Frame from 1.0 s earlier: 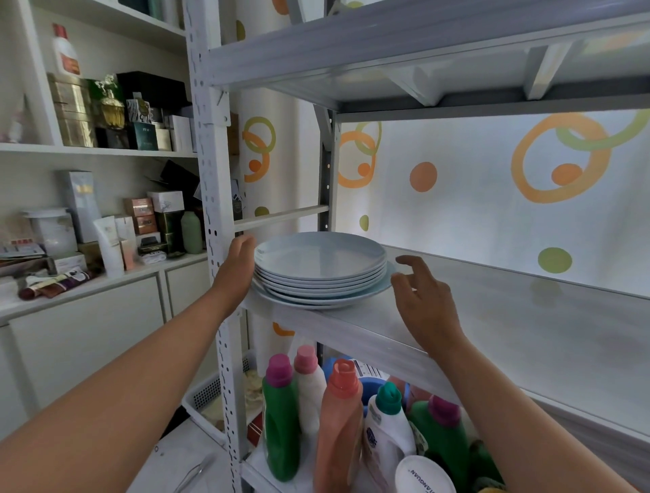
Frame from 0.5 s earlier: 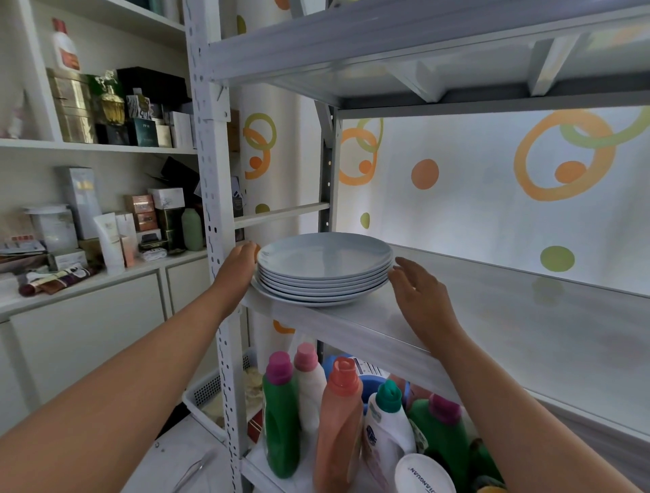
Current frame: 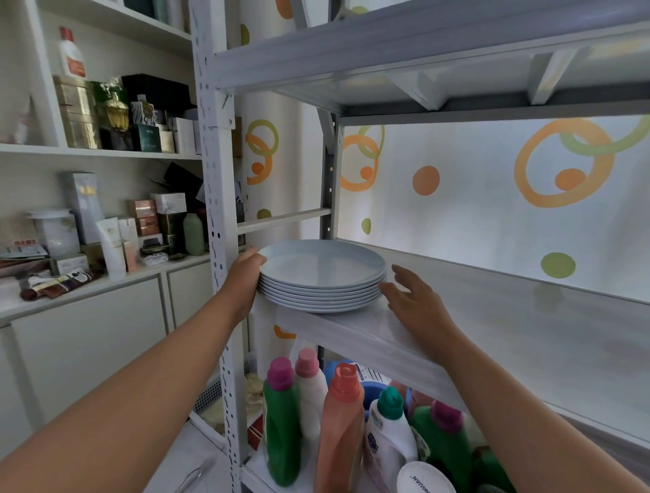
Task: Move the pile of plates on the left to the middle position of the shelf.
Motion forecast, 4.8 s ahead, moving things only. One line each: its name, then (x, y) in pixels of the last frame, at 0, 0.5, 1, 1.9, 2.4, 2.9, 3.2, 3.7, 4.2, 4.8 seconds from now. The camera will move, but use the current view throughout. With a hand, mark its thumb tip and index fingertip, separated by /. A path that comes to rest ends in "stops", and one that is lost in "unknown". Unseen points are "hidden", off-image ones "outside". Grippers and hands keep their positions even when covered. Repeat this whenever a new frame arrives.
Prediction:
stack of large pale blue plates: (322, 274) (323, 274) (387, 277) (513, 294) (525, 298) stops
left hand: (265, 262)/(270, 256) (266, 267)/(279, 256) (328, 268)/(344, 259) (440, 272)/(459, 266) (485, 236)/(477, 220) outside outside outside outside outside/(627, 331)
right hand: (378, 279)/(389, 261) (379, 271)/(372, 288) (447, 278)/(459, 295) (592, 303)/(595, 315) outside/(641, 298) outside unknown

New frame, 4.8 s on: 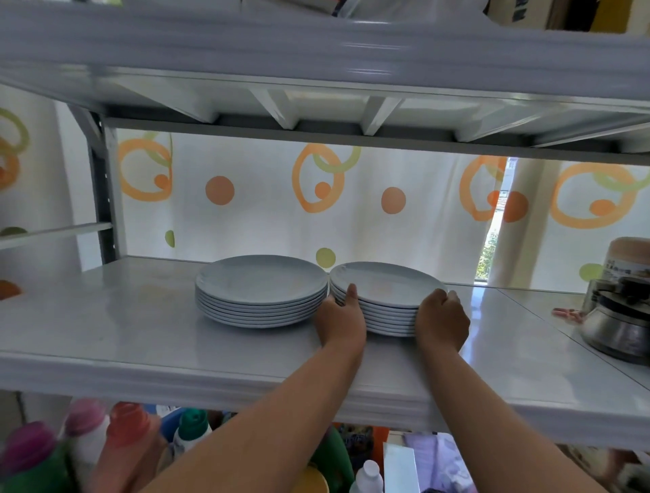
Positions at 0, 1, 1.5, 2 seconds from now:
left hand: (348, 283)/(342, 302) (192, 269)/(212, 284) (208, 268)/(227, 271) (224, 246)/(203, 218)
right hand: (446, 296)/(440, 298) (450, 292)/(434, 298) (453, 296)/(436, 301) (424, 266)/(410, 261)

